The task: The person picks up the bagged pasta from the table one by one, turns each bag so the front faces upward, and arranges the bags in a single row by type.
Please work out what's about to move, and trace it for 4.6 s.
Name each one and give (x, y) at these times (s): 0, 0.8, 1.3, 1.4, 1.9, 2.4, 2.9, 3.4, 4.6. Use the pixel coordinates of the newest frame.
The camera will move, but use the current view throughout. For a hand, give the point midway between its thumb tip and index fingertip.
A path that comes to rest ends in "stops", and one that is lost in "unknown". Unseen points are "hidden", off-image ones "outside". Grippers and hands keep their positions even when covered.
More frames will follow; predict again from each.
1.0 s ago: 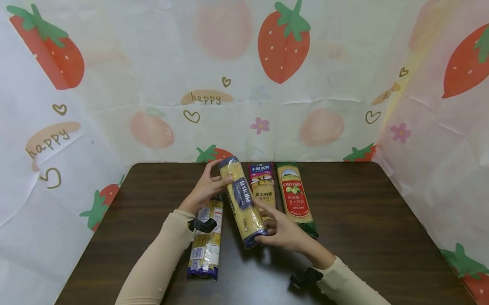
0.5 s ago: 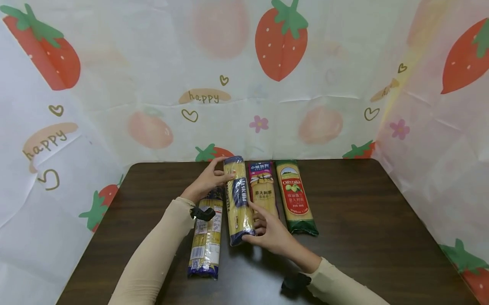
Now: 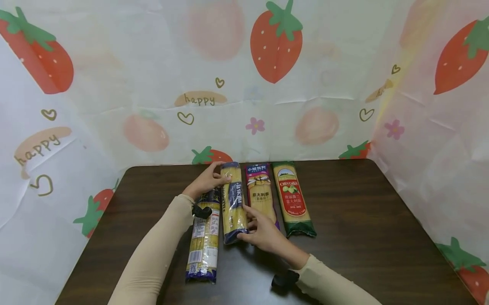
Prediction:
left hand: (227, 169) (228, 172) (228, 172) (227, 173) (222, 173) (211, 184) (210, 190) (210, 192) (200, 185)
right hand: (237, 215) (235, 217) (235, 217) (234, 217) (232, 221) (222, 231) (207, 248) (204, 254) (207, 245)

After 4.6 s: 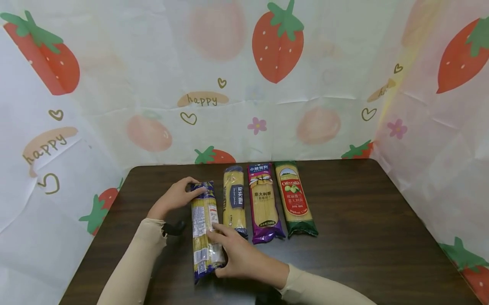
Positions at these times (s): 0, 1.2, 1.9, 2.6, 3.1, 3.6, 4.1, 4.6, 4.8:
yellow spaghetti bag with blue ends: (206, 229) (220, 214) (222, 211) (225, 211) (228, 209) (224, 212) (216, 209) (211, 206) (209, 206)
left hand: (203, 185) (206, 181) (206, 176) (207, 174) (208, 173) (208, 176) (202, 174) stops
right hand: (209, 243) (227, 226) (230, 216) (232, 216) (233, 212) (229, 217) (224, 220) (215, 220) (212, 219)

